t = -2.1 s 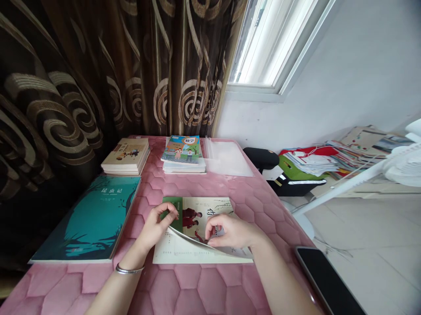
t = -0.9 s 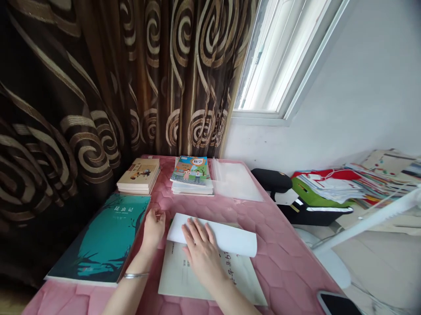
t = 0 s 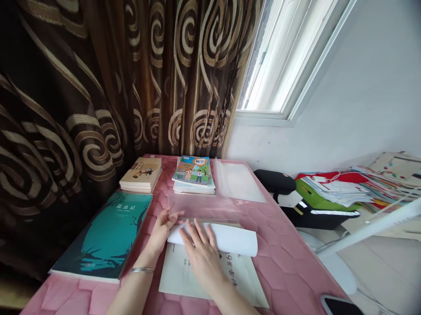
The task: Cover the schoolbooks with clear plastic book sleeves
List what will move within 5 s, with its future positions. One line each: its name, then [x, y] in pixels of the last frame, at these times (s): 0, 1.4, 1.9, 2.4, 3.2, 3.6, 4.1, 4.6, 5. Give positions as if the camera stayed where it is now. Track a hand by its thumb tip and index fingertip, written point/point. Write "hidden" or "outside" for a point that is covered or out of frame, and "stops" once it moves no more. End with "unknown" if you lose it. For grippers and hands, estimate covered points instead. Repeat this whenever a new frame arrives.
cream illustrated poetry book: [212, 261] [211, 258] [207, 256] [209, 253] stops
left hand: [178, 215]/[174, 204] [181, 218]/[179, 208] [177, 218]/[174, 212] [176, 214]/[175, 215] stops
right hand: [186, 245]/[180, 230] [191, 240]/[185, 231] [226, 223]/[232, 215] [235, 215]/[240, 220] [238, 215]/[243, 227] [240, 216]/[240, 216] [242, 216]/[241, 217] [243, 217]/[242, 212] [242, 215]/[242, 214]

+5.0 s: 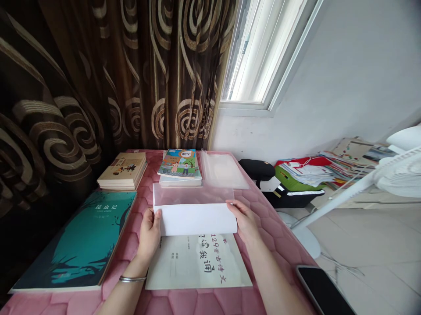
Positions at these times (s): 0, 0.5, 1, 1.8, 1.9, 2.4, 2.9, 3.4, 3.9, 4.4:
right hand: [227, 204]/[227, 203] [228, 203]/[229, 208] [230, 204]/[232, 210] [225, 212]/[223, 210] [224, 210]/[223, 212] [227, 211]/[226, 215] [226, 210]/[227, 217] [227, 210]/[227, 217] [228, 209]/[230, 220] [228, 211]/[226, 217]

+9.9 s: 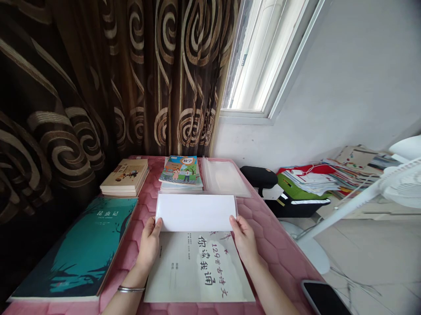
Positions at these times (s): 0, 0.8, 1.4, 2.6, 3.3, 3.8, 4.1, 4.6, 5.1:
cream illustrated poetry book: [198, 245] [198, 244] [198, 243] [198, 243] [197, 244] [195, 238] [191, 262] [194, 263] [193, 260]
clear plastic book sleeve: [196, 207] [196, 205] [195, 206] [196, 205] [197, 206] [195, 201] [191, 222] stops
left hand: [163, 218]/[162, 224] [163, 218]/[162, 224] [163, 218]/[162, 225] [163, 218]/[162, 223] [211, 310]/[213, 269] [197, 296]/[206, 278] unknown
right hand: [230, 218]/[231, 228] [231, 220]/[231, 228] [231, 219]/[229, 225] [228, 219]/[224, 218] [229, 219]/[224, 217] [226, 210]/[223, 212] [218, 220]/[223, 230] [219, 220]/[222, 228] [219, 220]/[224, 211]

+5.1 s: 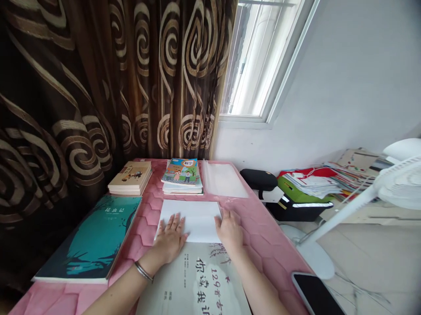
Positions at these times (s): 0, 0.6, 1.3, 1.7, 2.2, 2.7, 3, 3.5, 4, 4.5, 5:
left hand: [187, 234]/[184, 219] [192, 224]/[191, 212] [192, 221]/[192, 205] [181, 212]/[178, 201] [163, 220]/[162, 208] [176, 230]/[175, 219] [177, 231]/[175, 219] [176, 231]/[174, 220] [175, 231]/[174, 220] [175, 230]/[174, 218] [215, 226]/[213, 214]
right hand: [217, 217]/[222, 209] [196, 233]/[196, 220] [179, 209]/[185, 202] [202, 211]/[211, 203] [204, 212]/[214, 203] [171, 210]/[180, 211] [161, 203]/[171, 201] [161, 213]/[169, 212] [170, 208]/[170, 201] [209, 216]/[213, 207] [216, 212]/[213, 208]

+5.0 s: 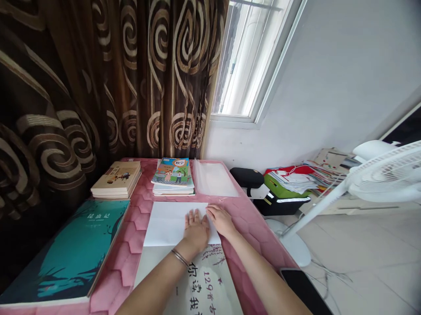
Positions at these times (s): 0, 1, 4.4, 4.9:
cream illustrated poetry book: [183, 252] [183, 252] [185, 242] [181, 242]
clear plastic book sleeve: [182, 220] [182, 220] [183, 205] [180, 202]
left hand: [207, 228]/[205, 215] [212, 230]/[211, 217] [163, 198]/[159, 199] [156, 196]/[154, 197]

